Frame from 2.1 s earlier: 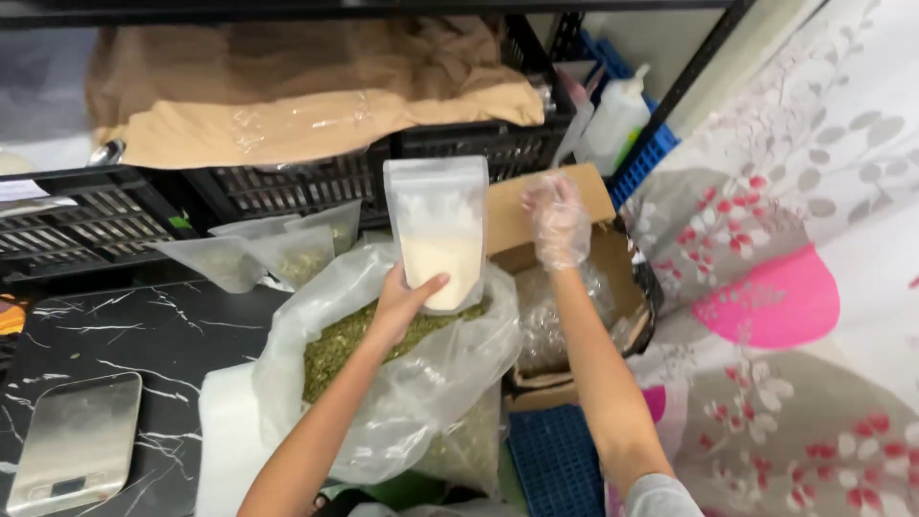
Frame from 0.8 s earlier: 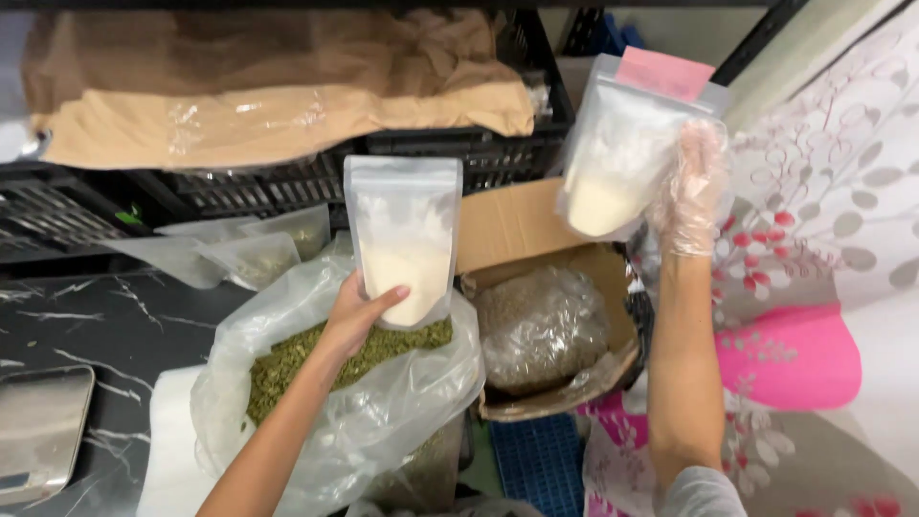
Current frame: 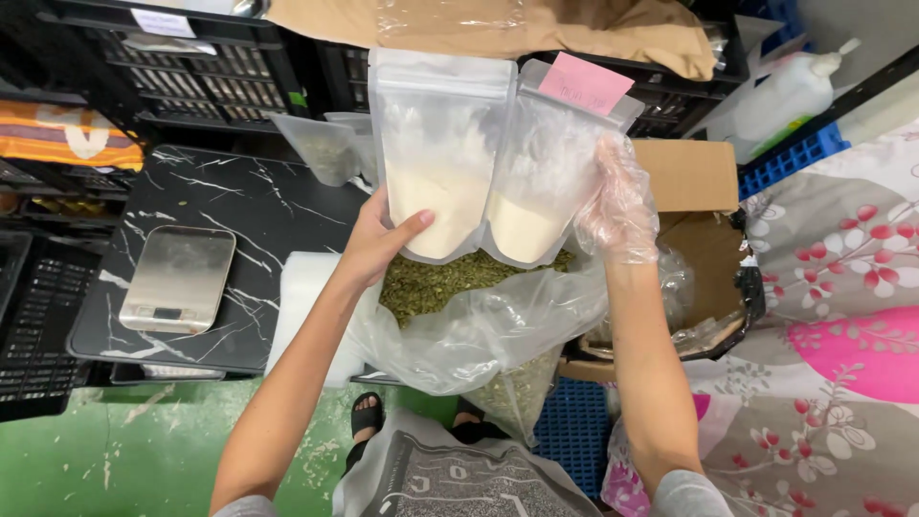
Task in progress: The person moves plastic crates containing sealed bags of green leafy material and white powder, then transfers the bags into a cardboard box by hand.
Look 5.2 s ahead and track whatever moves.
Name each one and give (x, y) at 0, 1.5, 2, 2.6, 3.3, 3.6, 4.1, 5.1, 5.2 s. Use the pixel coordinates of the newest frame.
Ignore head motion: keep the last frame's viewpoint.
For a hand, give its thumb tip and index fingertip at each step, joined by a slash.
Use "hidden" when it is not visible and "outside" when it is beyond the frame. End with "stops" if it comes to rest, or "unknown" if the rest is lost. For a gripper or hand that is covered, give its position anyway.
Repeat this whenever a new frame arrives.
unlabeled clear pouch of white powder: (438, 155) (425, 162) (462, 145) (534, 149) (560, 143) (555, 135) (587, 148) (429, 155) (423, 155)
powder pouch with pink label: (553, 165) (532, 174) (685, 121) (672, 192) (590, 254) (590, 254) (590, 254) hidden hidden
powder pouch with pink garlic label: hidden hidden hidden (760, 82) (737, 77) (746, 70) (785, 133) (544, 165) (540, 164)
left hand: (437, 208)/(426, 181) (426, 213)/(421, 189) (473, 198)/(463, 172) (556, 197)/(531, 186) (590, 196)/(561, 179) (584, 185)/(546, 167) (595, 198)/(566, 183) (416, 216)/(413, 186) (410, 217)/(408, 186)
right hand: (600, 126)/(596, 132) (575, 132)/(574, 136) (743, 118)/(759, 110) (739, 143)/(729, 138) (725, 74)/(735, 101) (755, 87)/(745, 96) (848, 114)/(853, 93) (594, 136)/(569, 132) (588, 132)/(571, 124)

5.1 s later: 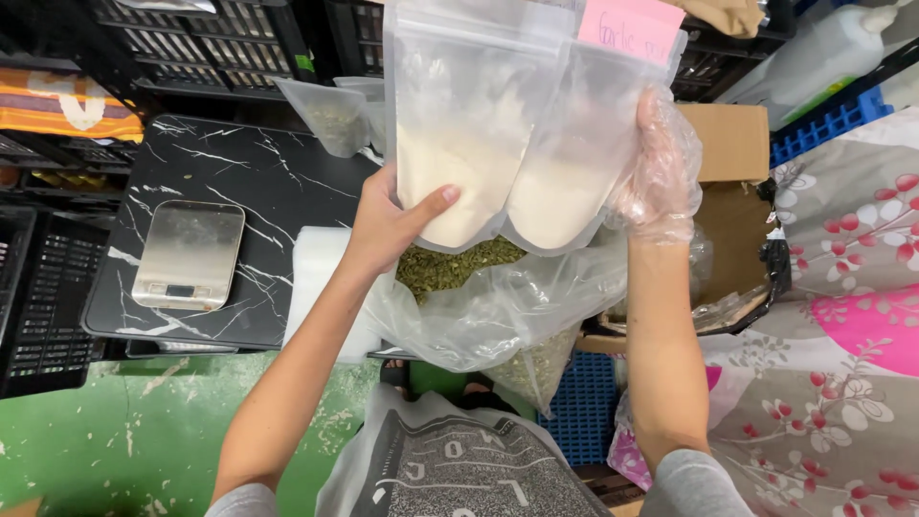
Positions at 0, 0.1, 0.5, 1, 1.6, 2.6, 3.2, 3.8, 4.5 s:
unlabeled clear pouch of white powder: (467, 122) (461, 122) (438, 118) (424, 111) (445, 107) (549, 125) (533, 132) (533, 143) (490, 153)
powder pouch with pink label: hidden hidden hidden hidden hidden hidden hidden (661, 236) (637, 198)
powder pouch with pink garlic label: (589, 132) (584, 132) (564, 129) (562, 121) (576, 121) (666, 92) stops
left hand: (454, 190)/(446, 157) (448, 190)/(441, 156) (422, 186)/(426, 164) (414, 176)/(419, 157) (431, 171)/(434, 150) (548, 172)/(534, 168) (545, 176)/(527, 174) (538, 187)/(521, 182) (481, 190)/(474, 186)
right hand: (650, 99)/(619, 95) (645, 94)/(621, 86) (622, 92)/(602, 93) (630, 78)/(607, 58) (647, 80)/(619, 61) (680, 175)/(676, 178) (574, 253)/(582, 254) (637, 268)/(643, 259) (647, 212)/(634, 209)

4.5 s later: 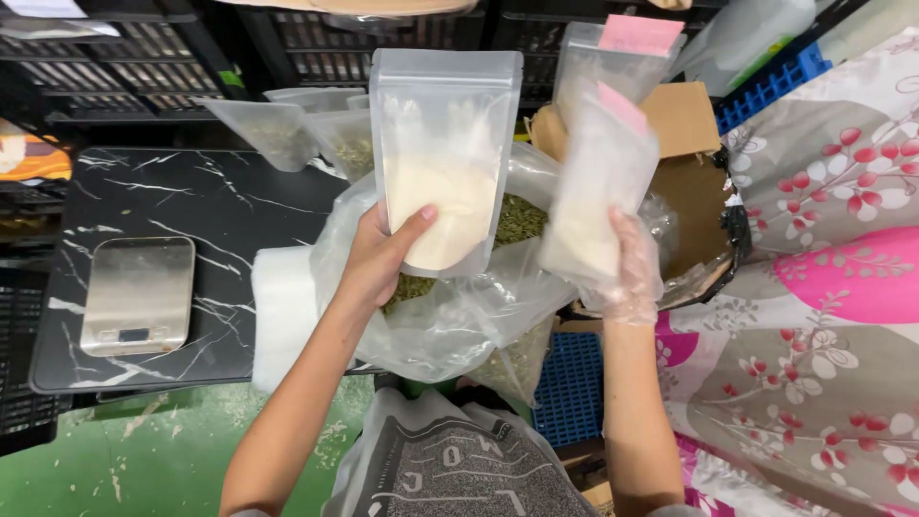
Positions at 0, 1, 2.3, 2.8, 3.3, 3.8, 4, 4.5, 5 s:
unlabeled clear pouch of white powder: (442, 161) (389, 147) (372, 150) (404, 131) (453, 76) (421, 75) (419, 75) (415, 79) (421, 92)
powder pouch with pink label: (600, 187) (428, 176) (428, 219) (433, 256) stops
powder pouch with pink garlic label: (615, 65) (615, 65) (615, 65) (615, 65) (605, 36) (569, 55) (568, 57) (564, 61) (574, 78)
left hand: (438, 201)/(432, 196) (375, 201)/(375, 175) (373, 193)/(365, 190) (407, 173)/(395, 169) (445, 120)/(436, 124) (396, 110)/(393, 85) (394, 112)/(392, 86) (388, 116)/(389, 85) (381, 127)/(389, 98)
right hand: (612, 199)/(599, 197) (538, 140)/(515, 98) (492, 148)/(493, 124) (608, 113)/(636, 98) (646, 89)/(655, 71) (603, 76)/(603, 61) (602, 73)/(590, 62) (603, 80)/(587, 60) (621, 77)/(590, 62)

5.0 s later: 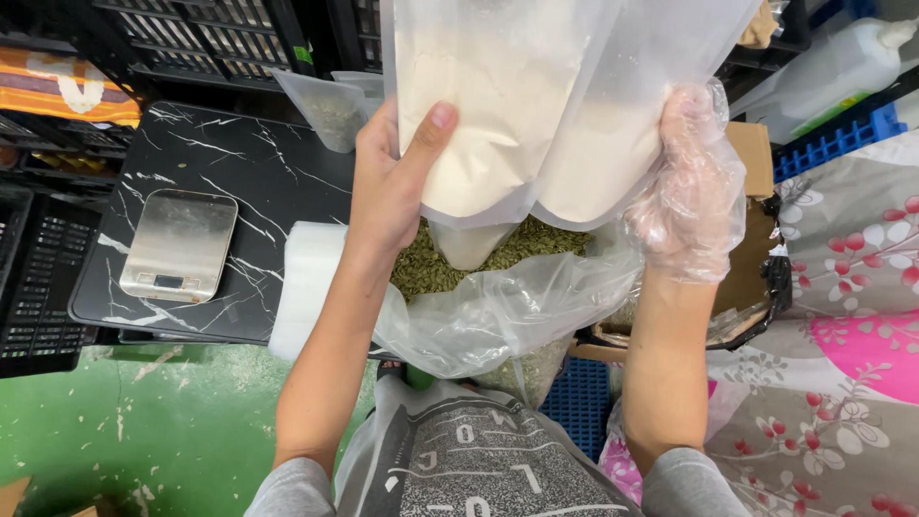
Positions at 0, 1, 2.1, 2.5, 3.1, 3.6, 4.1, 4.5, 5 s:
unlabeled clear pouch of white powder: (488, 83) (496, 94) (497, 93) (496, 93) (493, 94) (488, 93) (481, 97) (453, 149) (438, 211)
powder pouch with pink garlic label: (639, 93) (652, 111) (654, 108) (654, 110) (651, 112) (644, 108) (643, 105) (574, 148) (517, 196)
left hand: (445, 110)/(454, 86) (449, 116)/(460, 87) (455, 120)/(462, 99) (456, 122)/(464, 96) (451, 122)/(462, 98) (445, 127)/(456, 105) (449, 120)/(453, 131) (442, 187)/(439, 182) (449, 242)/(435, 236)
right hand: (687, 98)/(657, 80) (675, 131)/(677, 103) (704, 120)/(675, 90) (686, 134)/(675, 106) (696, 127)/(666, 109) (674, 129)/(654, 115) (646, 113)/(635, 97) (592, 151)/(574, 143) (536, 254)/(521, 243)

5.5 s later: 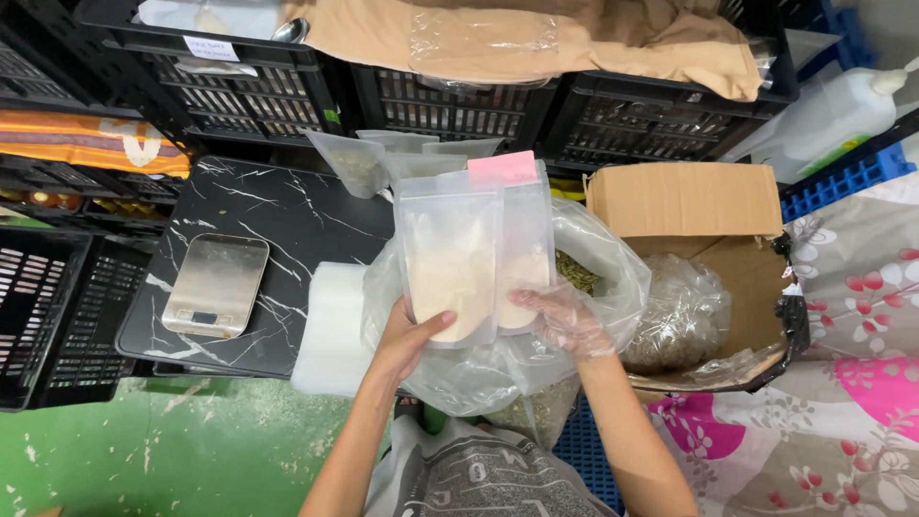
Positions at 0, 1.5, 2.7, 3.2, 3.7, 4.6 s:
unlabeled clear pouch of white powder: (449, 266) (453, 257) (455, 256) (453, 252) (459, 256) (449, 246)
powder pouch with pink garlic label: (521, 247) (551, 237) (550, 238) (554, 235) (559, 235) (562, 233)
right hand: (507, 292)/(514, 269) (517, 311)/(530, 269) (525, 304)/(543, 262) (520, 314)/(539, 273) (514, 314)/(533, 275) (527, 309)/(531, 291)

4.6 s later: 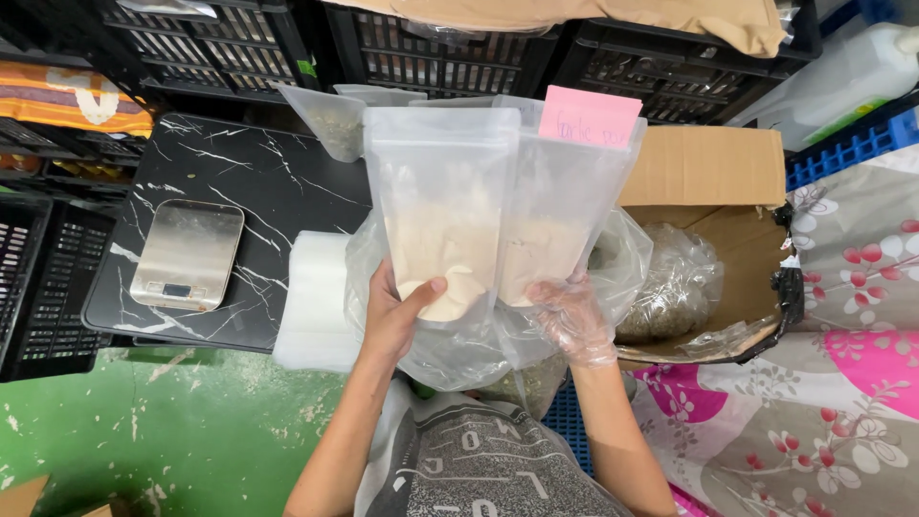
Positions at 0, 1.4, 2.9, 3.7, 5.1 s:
unlabeled clear pouch of white powder: (441, 215) (438, 212) (540, 182) (580, 152) hidden
powder pouch with pink label: hidden hidden (465, 230) (465, 230) (441, 250)
powder pouch with pink garlic label: (561, 203) (553, 200) (743, 126) (663, 156) (616, 264)
left hand: (450, 279)/(430, 252) (451, 271)/(426, 246) (554, 241)/(524, 210) (594, 199)/(564, 174) (415, 273)/(415, 246)
right hand: (523, 283)/(528, 263) (526, 283)/(544, 236) (693, 184)/(739, 150) (686, 171)/(718, 161) (436, 226)/(446, 207)

